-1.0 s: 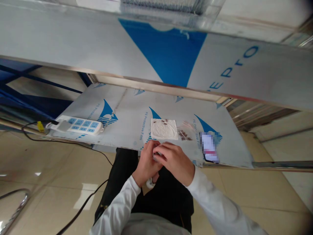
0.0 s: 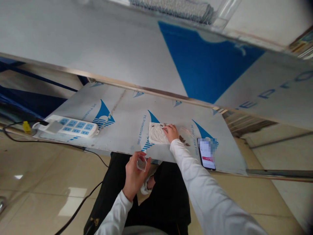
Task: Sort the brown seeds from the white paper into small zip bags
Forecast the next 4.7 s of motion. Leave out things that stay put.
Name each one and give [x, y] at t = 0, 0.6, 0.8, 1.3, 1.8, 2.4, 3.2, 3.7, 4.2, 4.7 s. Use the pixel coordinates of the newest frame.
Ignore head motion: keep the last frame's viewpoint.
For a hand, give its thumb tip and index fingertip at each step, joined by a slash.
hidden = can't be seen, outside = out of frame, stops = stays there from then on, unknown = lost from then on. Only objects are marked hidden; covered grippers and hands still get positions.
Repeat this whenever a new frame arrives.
small clear zip bag: [141, 163] [137, 162] [136, 161] [138, 161] [149, 163] [137, 165] [151, 176] [153, 205] [151, 212] [154, 215]
left hand: [148, 159]/[145, 157] [145, 158]/[141, 155] [144, 157]/[140, 155] [145, 156]/[142, 153] [151, 163]/[154, 158] [144, 160]/[140, 157] [156, 182]/[154, 169] [154, 197]/[152, 195] [147, 199]/[146, 197] [153, 204]/[152, 198]
right hand: [164, 129]/[163, 129] [163, 123]/[163, 123] [161, 125]/[160, 124] [162, 124]/[160, 123] [148, 165]/[148, 168] [153, 125]/[152, 125] [153, 187]/[151, 186] [161, 202]/[162, 184] [160, 205]/[157, 191] [159, 208]/[155, 204]

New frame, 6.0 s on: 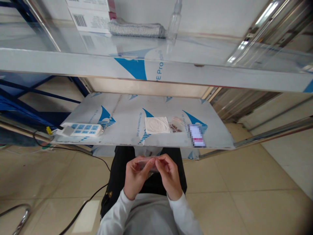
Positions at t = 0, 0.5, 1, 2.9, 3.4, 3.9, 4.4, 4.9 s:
small clear zip bag: [151, 164] [153, 162] [166, 151] [176, 126] hidden hidden hidden hidden
bunch of small zip bags with seeds: [177, 125] [177, 125] [177, 125] [177, 125] [175, 125] [178, 114] [121, 119] [124, 123]
left hand: [154, 161]/[155, 162] [150, 158]/[153, 161] [154, 160]/[156, 162] [148, 158]/[149, 162] [148, 158]/[150, 161] [148, 157]/[149, 161] [134, 155]/[137, 158] [134, 157]/[137, 161]
right hand: [158, 160]/[157, 163] [159, 158]/[159, 161] [167, 137]/[166, 139] [176, 119]/[177, 118] [176, 123]/[177, 121] [180, 114]/[182, 115] [123, 117]/[125, 114] [170, 115]/[168, 110]

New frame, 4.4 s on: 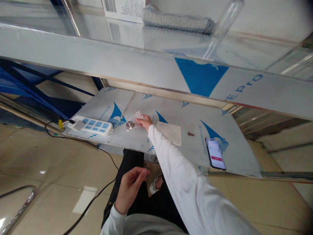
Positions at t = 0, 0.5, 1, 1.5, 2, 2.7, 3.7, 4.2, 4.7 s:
small clear zip bag: [191, 133] [194, 132] [197, 131] [176, 190] [174, 207] [179, 203] [117, 183] [159, 129] [170, 127]
left hand: [147, 171]/[148, 174] [145, 172]/[147, 176] [155, 170]/[155, 170] [167, 184]/[166, 178] [166, 190]/[162, 189] [171, 198]/[169, 201] [134, 180]/[129, 173] [172, 132]/[171, 127] [181, 131]/[180, 126]
right hand: [135, 119]/[138, 117] [187, 124]/[184, 118] [190, 134]/[190, 133] [171, 188]/[167, 180] [167, 193]/[164, 211] [169, 197]/[165, 191] [146, 130]/[144, 130] [182, 192]/[180, 185] [187, 199]/[182, 193]

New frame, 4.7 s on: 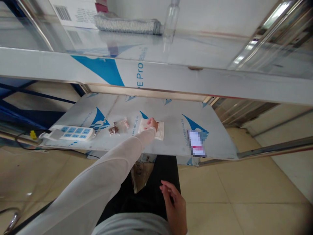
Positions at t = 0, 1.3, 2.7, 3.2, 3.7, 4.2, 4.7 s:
small clear zip bag: [148, 123] [167, 141] hidden hidden hidden hidden hidden
small clear zip bag: hidden hidden [144, 169] [156, 137] [153, 126] [157, 123] [172, 131]
left hand: [163, 126]/[162, 122] [126, 124]/[122, 125] [141, 169]/[139, 176] [135, 148]/[135, 157] [121, 138]/[121, 139] [125, 130]/[123, 129] [123, 129]/[121, 127]
right hand: [164, 188]/[162, 184] [164, 146]/[165, 143] [144, 174]/[150, 159] [149, 142]/[151, 134] [153, 129]/[153, 124] [159, 127]/[159, 120] [169, 133]/[174, 125]

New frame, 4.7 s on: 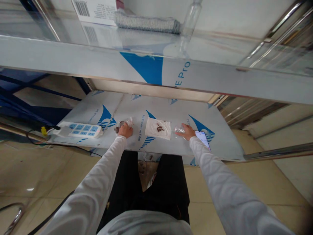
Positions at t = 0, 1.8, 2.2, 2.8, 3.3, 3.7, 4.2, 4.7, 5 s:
small clear zip bag: hidden [164, 120] [178, 131] hidden hidden hidden hidden hidden hidden
small clear zip bag: hidden hidden hidden [145, 155] [158, 162] [164, 161] [164, 126] [156, 125] [156, 124]
right hand: [176, 133]/[181, 125] [165, 122]/[164, 118] [181, 127]/[186, 121] [142, 142]/[139, 146] [159, 170]/[170, 147] [158, 171]/[159, 153] [160, 132]/[161, 125] [160, 130]/[157, 126] [162, 130]/[157, 123]

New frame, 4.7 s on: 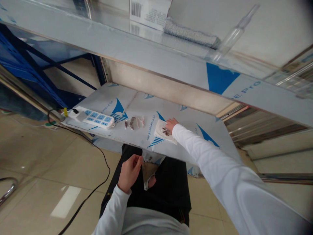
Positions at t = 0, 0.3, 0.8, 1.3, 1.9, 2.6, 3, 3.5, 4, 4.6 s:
small clear zip bag: [166, 127] [167, 126] [176, 129] [191, 138] hidden hidden hidden hidden hidden hidden
small clear zip bag: hidden hidden hidden hidden [142, 126] [167, 161] [172, 170] [178, 165] [184, 167] [182, 161]
left hand: [143, 157]/[143, 161] [144, 155]/[143, 159] [146, 124]/[142, 124] unknown
right hand: [169, 133]/[167, 129] [172, 133]/[167, 126] [173, 133]/[175, 124] [192, 135]/[200, 130] [162, 134]/[159, 134] [171, 159]/[165, 162] [176, 167]/[171, 167] [183, 167]/[180, 171] [189, 169]/[187, 165] [178, 164]/[180, 155]

